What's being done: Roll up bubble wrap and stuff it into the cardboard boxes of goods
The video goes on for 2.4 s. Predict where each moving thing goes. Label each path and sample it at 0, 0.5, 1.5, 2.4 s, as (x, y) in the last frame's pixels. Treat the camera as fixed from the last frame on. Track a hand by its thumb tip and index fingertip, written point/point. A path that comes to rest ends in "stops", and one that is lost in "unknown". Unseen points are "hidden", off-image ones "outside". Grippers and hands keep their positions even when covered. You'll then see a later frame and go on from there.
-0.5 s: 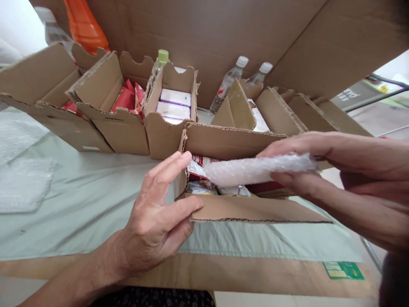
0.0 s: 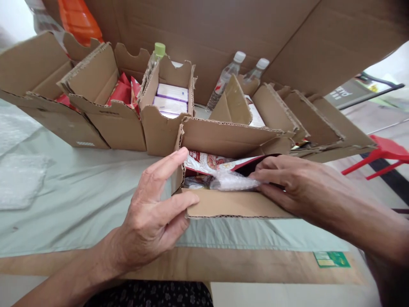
rolled-up bubble wrap: (235, 182) (230, 183) (218, 186) (236, 188)
left hand: (180, 199)/(198, 200) (182, 199)/(198, 201) (180, 200)/(197, 202) (185, 198)/(203, 189)

